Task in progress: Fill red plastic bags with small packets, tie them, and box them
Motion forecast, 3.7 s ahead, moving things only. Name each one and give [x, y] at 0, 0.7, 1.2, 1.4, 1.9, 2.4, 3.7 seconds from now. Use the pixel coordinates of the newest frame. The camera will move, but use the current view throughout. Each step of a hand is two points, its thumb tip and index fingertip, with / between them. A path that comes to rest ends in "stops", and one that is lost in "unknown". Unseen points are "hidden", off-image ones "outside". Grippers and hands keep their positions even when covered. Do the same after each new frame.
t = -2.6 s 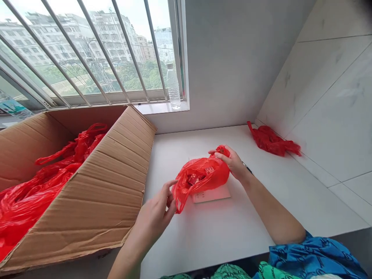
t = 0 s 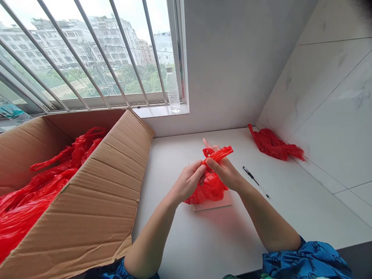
red plastic bag: [208, 184] [202, 188] [203, 178] [204, 175] [206, 180] stops
left hand: [207, 166]/[206, 178] [201, 159]/[210, 161] [185, 154]/[190, 155] [182, 154]/[184, 149] [202, 177]/[200, 171] [199, 181]/[198, 166] [199, 182]/[197, 169]
right hand: [209, 155]/[200, 153] [207, 161]/[210, 164] [223, 181]/[244, 192] [229, 190]/[238, 193] [205, 182]/[203, 160] [200, 181]/[201, 164] [200, 180]/[201, 168]

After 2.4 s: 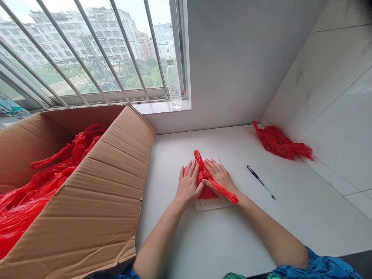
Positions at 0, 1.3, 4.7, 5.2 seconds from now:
right hand: [202, 181]/[203, 163] [202, 179]/[202, 167] [195, 199]/[198, 204] [258, 150]/[261, 147]

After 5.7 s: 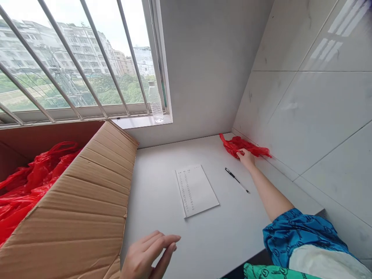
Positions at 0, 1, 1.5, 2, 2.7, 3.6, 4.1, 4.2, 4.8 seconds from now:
red plastic bag: [236, 146] [191, 192] [190, 188] [189, 185] [187, 187] [190, 189] [188, 196] [187, 197] [193, 196]
left hand: [170, 245]/[178, 241] [190, 199]/[186, 184] [189, 197]/[190, 185] [186, 193]/[188, 188] [168, 185]/[169, 180] [169, 189]/[165, 181] [167, 221]/[170, 230] [165, 223]/[168, 229] [192, 218]/[187, 203]
right hand: [236, 149]/[237, 152] [197, 204]/[194, 181] [191, 203]/[188, 181] [197, 192]/[194, 184] [212, 178]/[210, 177] [220, 169]/[220, 171] [203, 210]/[203, 201] [205, 209]/[206, 201] [212, 202]/[212, 199]

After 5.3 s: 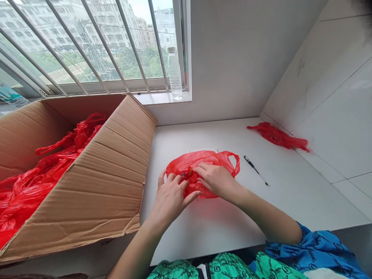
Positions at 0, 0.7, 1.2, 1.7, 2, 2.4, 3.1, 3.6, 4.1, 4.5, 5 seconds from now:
left hand: [199, 192]/[188, 192] [189, 180]/[186, 180] [186, 176]/[186, 181] [187, 181]/[185, 188] [188, 185]/[187, 181] [187, 184]/[185, 178] [190, 177]/[187, 170] [191, 177]/[193, 171] [188, 172]/[194, 164] [193, 177]/[196, 168] [196, 180]/[200, 171]
right hand: [204, 178]/[200, 176] [192, 171]/[192, 177] [199, 170]/[191, 169] [206, 170]/[208, 176] [210, 185]/[205, 179] [204, 183]/[201, 180] [205, 173]/[205, 176] [202, 170]/[194, 171] [200, 172]/[200, 176] [216, 169]/[212, 169] [214, 164]/[215, 170]

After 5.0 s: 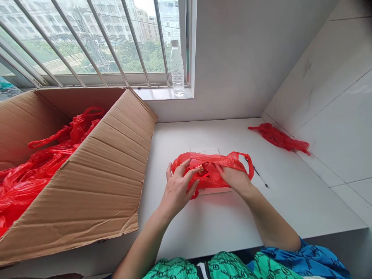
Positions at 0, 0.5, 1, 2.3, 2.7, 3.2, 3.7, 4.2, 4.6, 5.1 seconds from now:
red plastic bag: [208, 171] [206, 171] [207, 170] [207, 161] [203, 169] [202, 164] [204, 166] [200, 169] [203, 171] [199, 170]
left hand: [196, 180]/[200, 171] [196, 179]/[197, 163] [190, 196]/[192, 179] [177, 129]/[192, 124] [201, 146]/[211, 144] [195, 140]/[196, 136] [203, 149]/[207, 139] [179, 142]/[182, 139] [188, 158]/[185, 152] [195, 164]/[194, 156]
right hand: [215, 164]/[215, 170] [215, 160]/[214, 172] [245, 153]/[239, 155] [212, 146]/[218, 112] [198, 144]/[186, 143] [208, 137]/[198, 134] [209, 150]/[209, 152] [224, 180]/[230, 183] [219, 179]/[218, 152] [200, 168]/[198, 153]

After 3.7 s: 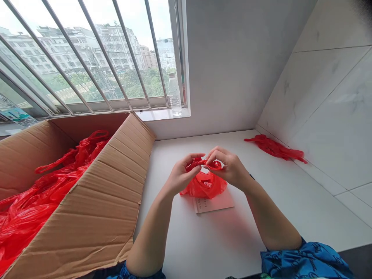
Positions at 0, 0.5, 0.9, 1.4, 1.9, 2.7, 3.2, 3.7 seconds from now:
red plastic bag: [203, 182] [201, 184] [204, 187] [201, 185] [201, 186] [205, 189] outside outside
left hand: [202, 166]/[205, 155] [179, 159]/[183, 156] [189, 174]/[186, 168] [196, 180]/[196, 171] [197, 181]/[197, 173] [202, 195]/[202, 183] [113, 250]/[111, 273] outside
right hand: [207, 166]/[207, 168] [224, 195]/[231, 198] [220, 194]/[217, 166] [201, 184]/[199, 168] [201, 185]/[199, 171] [207, 180]/[204, 181] [220, 179]/[217, 188] [201, 201]/[206, 206]

